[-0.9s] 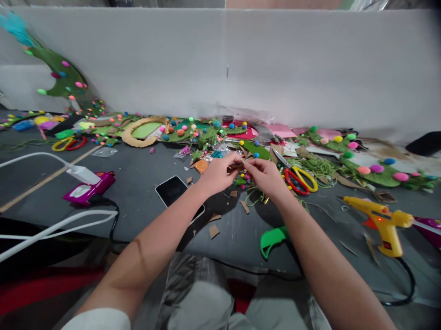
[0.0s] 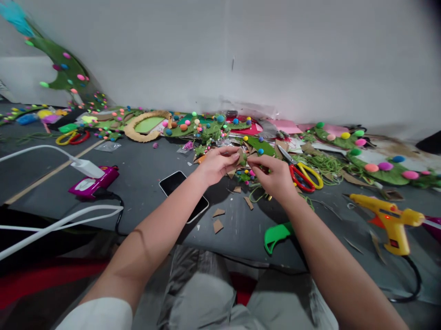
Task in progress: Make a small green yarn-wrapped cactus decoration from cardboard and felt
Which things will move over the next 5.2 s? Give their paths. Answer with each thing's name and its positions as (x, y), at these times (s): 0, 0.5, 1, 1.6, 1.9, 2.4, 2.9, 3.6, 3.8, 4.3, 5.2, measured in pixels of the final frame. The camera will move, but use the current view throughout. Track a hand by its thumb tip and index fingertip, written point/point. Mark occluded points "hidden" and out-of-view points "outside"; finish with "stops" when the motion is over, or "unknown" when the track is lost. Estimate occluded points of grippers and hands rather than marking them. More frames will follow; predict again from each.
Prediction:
small yarn-wrapped cardboard cactus piece: (243, 159) (243, 171) (239, 158) (241, 164) (242, 160) (241, 160) (240, 168) (243, 164) (242, 169) (241, 159) (246, 173)
left hand: (239, 156)/(239, 150) (244, 176)/(246, 172) (237, 155)/(237, 150) (241, 167)/(245, 164) (240, 159)/(240, 155) (240, 161)/(241, 158) (242, 173)/(243, 170) (244, 165)/(244, 159) (244, 174)/(246, 169) (241, 157)/(240, 154) (248, 175)/(249, 169)
right hand: (252, 165)/(245, 163) (249, 173)/(248, 175) (248, 169)/(240, 167) (247, 170)/(245, 173) (248, 169)/(241, 168) (245, 171)/(242, 174) (246, 174)/(245, 177) (248, 171)/(244, 175) (249, 173)/(245, 176) (248, 169)/(242, 168) (250, 173)/(247, 180)

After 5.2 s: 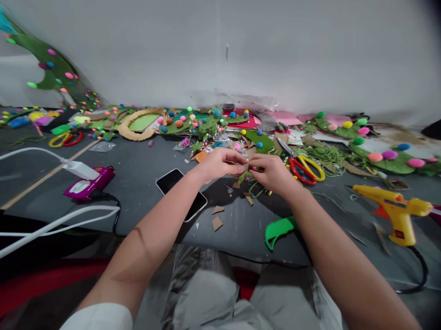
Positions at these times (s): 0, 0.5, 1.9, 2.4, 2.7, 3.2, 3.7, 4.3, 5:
small yarn-wrapped cardboard cactus piece: (245, 169) (231, 152) (237, 156) (240, 169) (236, 157) (242, 168) (238, 159) (243, 164) (240, 154)
left hand: (247, 171)/(247, 164) (231, 150)/(229, 146) (238, 152)/(239, 146) (238, 171)/(242, 168) (236, 154)/(238, 151) (244, 173)/(244, 167) (239, 161)/(240, 152) (244, 170)/(242, 161) (243, 157)/(238, 151)
right hand: (249, 168)/(246, 175) (262, 162)/(261, 165) (241, 167)/(238, 170) (245, 170)/(245, 173) (244, 168)/(237, 167) (248, 171)/(245, 173) (246, 168)/(241, 169) (250, 169)/(247, 173) (249, 160)/(245, 161)

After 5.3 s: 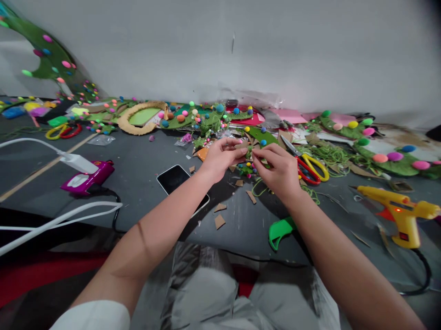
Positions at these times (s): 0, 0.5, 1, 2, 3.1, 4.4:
small yarn-wrapped cardboard cactus piece: (247, 151) (247, 149) (250, 155) (249, 158) (247, 165) (247, 166)
left hand: (247, 150)/(240, 144) (245, 148)/(239, 141) (250, 159)/(248, 149) (249, 166)/(253, 162) (248, 173)/(251, 168) (245, 170)/(248, 165)
right hand: (255, 157)/(249, 154) (255, 157)/(250, 156) (256, 158)/(253, 159) (261, 151)/(261, 154) (255, 163)/(257, 167) (253, 170)/(253, 173)

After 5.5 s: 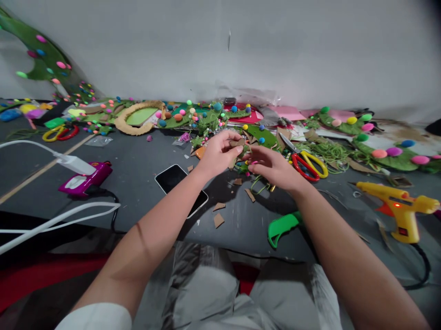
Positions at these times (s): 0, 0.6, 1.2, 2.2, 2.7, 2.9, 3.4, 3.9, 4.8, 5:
small yarn-wrapped cardboard cactus piece: (242, 149) (246, 153) (245, 154) (243, 150) (246, 159) (242, 161) (243, 162) (249, 155) (250, 153) (245, 151)
left hand: (244, 149)/(242, 142) (240, 160)/(249, 155) (245, 155)/(246, 146) (243, 154)/(242, 147) (244, 160)/(251, 154) (241, 162)/(244, 152) (245, 168)/(254, 162) (246, 158)/(246, 149) (246, 156)/(246, 148) (243, 152)/(242, 144)
right hand: (248, 167)/(243, 153) (248, 153)/(248, 158) (247, 163)/(247, 169) (248, 160)/(245, 162) (252, 165)/(249, 170) (249, 167)/(249, 170) (249, 164)/(250, 166) (249, 158)/(250, 161) (250, 151)/(252, 159) (246, 157)/(249, 165)

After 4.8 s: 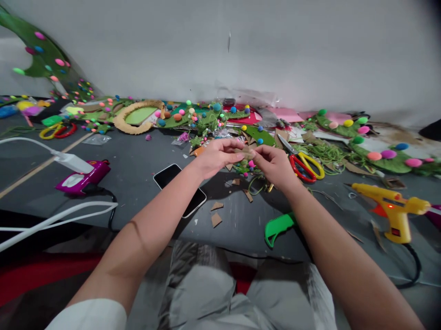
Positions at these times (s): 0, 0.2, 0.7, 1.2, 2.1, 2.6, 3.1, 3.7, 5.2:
left hand: (245, 157)/(244, 149) (242, 153)/(241, 145) (242, 165)/(243, 157) (244, 154)/(243, 146) (242, 156)/(241, 149) (245, 163)/(243, 157) (245, 157)/(244, 149) (243, 161)/(244, 156) (251, 164)/(249, 154)
right hand: (248, 152)/(251, 159) (244, 158)/(247, 165) (251, 157)/(251, 160) (248, 156)/(249, 160) (249, 155)/(248, 163) (248, 163)/(245, 163) (249, 158)/(248, 163) (246, 166)/(246, 169) (251, 152)/(255, 160)

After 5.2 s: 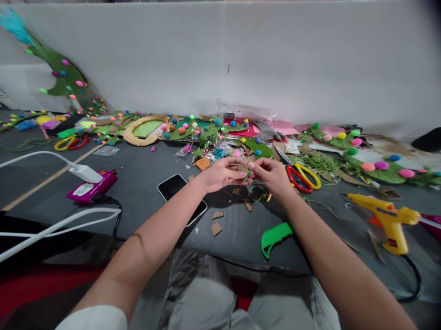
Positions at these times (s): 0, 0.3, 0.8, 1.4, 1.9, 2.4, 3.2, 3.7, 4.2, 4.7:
small yarn-wrapped cardboard cactus piece: (245, 166) (246, 164) (243, 162) (240, 163) (240, 163) (229, 161) (229, 161) (240, 165) (245, 176) (242, 169)
long green yarn strand: (256, 193) (256, 193) (256, 194) (256, 195) (255, 195) (293, 200) (297, 195) (280, 186) (260, 180) (255, 182)
left hand: (248, 175)/(247, 166) (249, 173)/(244, 165) (244, 165)/(241, 158) (243, 165)/(239, 158) (241, 171)/(240, 164) (234, 166)/(232, 158) (231, 165)/(231, 158) (243, 176)/(248, 152) (249, 187)/(252, 177) (252, 190)/(260, 169)
right hand: (248, 164)/(253, 171) (249, 161)/(252, 170) (247, 165)/(246, 168) (243, 169)/(244, 172) (246, 172)/(246, 173) (265, 176)/(266, 177) (296, 186)/(302, 190) (278, 164)/(279, 167) (254, 153)/(259, 154) (248, 159)/(252, 163)

